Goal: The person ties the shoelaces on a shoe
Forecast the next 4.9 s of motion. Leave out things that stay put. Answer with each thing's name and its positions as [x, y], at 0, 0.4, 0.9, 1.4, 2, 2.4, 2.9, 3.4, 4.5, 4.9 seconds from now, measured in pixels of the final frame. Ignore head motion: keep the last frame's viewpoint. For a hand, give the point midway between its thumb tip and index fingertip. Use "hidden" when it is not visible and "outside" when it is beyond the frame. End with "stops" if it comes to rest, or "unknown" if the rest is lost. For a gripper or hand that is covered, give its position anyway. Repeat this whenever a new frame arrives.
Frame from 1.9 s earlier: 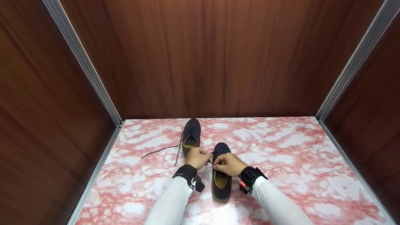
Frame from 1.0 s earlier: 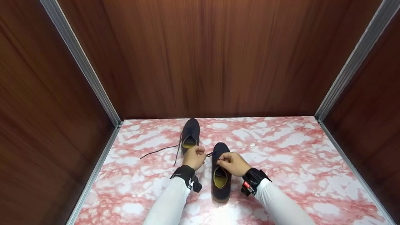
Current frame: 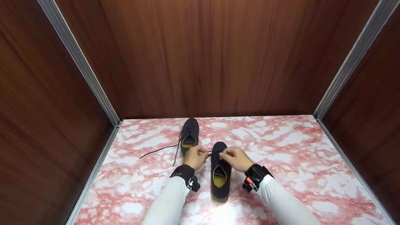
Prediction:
dark shoelace: [214, 153] [215, 153] [215, 153] [215, 153] [216, 154] [217, 156] [223, 160] [221, 156] stops
left hand: [210, 152] [208, 150] [207, 151] [208, 152] [209, 153] [214, 152] [221, 166] [219, 150] [224, 155] [222, 154]
right hand: [223, 155] [225, 153] [227, 151] [229, 151] stops

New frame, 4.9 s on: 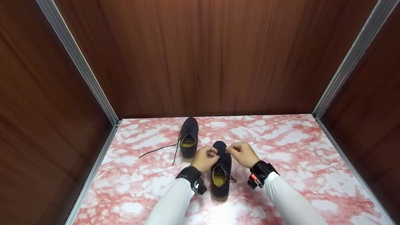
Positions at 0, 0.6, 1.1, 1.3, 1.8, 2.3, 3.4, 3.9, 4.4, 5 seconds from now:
dark shoelace: [222, 156] [219, 163] [220, 163] [221, 164] [221, 163] [219, 161] stops
right hand: [229, 149] [223, 168] [226, 167] [230, 168] [231, 164] [227, 160] [221, 157] [225, 159] stops

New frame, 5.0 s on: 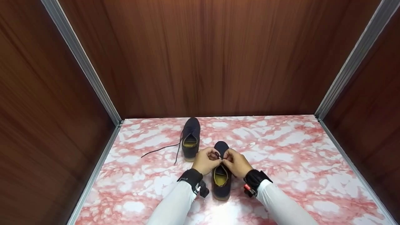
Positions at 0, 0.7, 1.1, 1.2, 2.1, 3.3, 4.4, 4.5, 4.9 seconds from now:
left hand: [223, 156] [222, 156] [222, 157] [222, 157] [221, 155] [221, 157] [218, 156] [218, 156] [214, 154]

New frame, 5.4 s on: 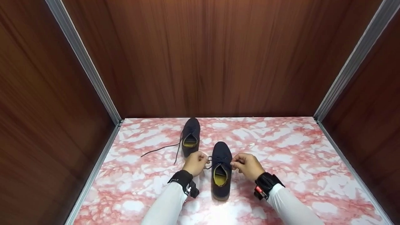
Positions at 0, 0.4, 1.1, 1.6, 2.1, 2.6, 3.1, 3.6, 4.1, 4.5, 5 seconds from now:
right hand: [234, 162] [233, 162] [237, 162] [243, 162] [246, 162] [246, 160] [247, 160] [247, 159] [245, 160] [249, 159] [252, 161]

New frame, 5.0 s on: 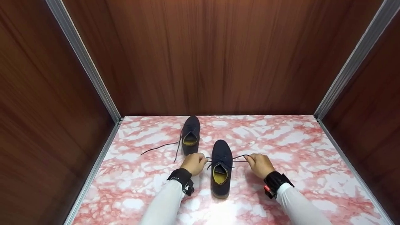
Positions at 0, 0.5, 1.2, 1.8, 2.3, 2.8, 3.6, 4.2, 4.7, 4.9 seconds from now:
navy shoe with yellow lining: [221, 169] [221, 169] [221, 169] [221, 169] [224, 162] [223, 146] stops
dark shoelace: [223, 159] [222, 159] [223, 137] stops
left hand: [207, 160] [209, 163] [214, 170] [219, 173] [226, 170] [224, 148] [223, 149] [222, 153] [215, 161] [203, 158]
right hand: [252, 159] [249, 162] [236, 170] [231, 177] [232, 169] [234, 148] [238, 149] stops

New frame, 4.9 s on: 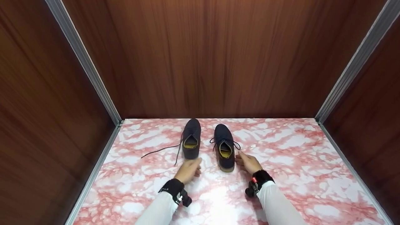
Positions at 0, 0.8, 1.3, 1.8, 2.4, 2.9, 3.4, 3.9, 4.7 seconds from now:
navy shoe with yellow lining: [191, 140] [191, 140] [191, 140] [190, 141] [192, 152] [197, 164] [199, 169] [200, 172] [200, 173]
left hand: [204, 161] [189, 148] [189, 148] [190, 149] [192, 161] [198, 179] [194, 174] [187, 168] [188, 168]
right hand: [241, 152] [241, 152] [245, 154] [247, 142] [218, 154] [208, 168] [210, 175] [211, 180] [211, 180]

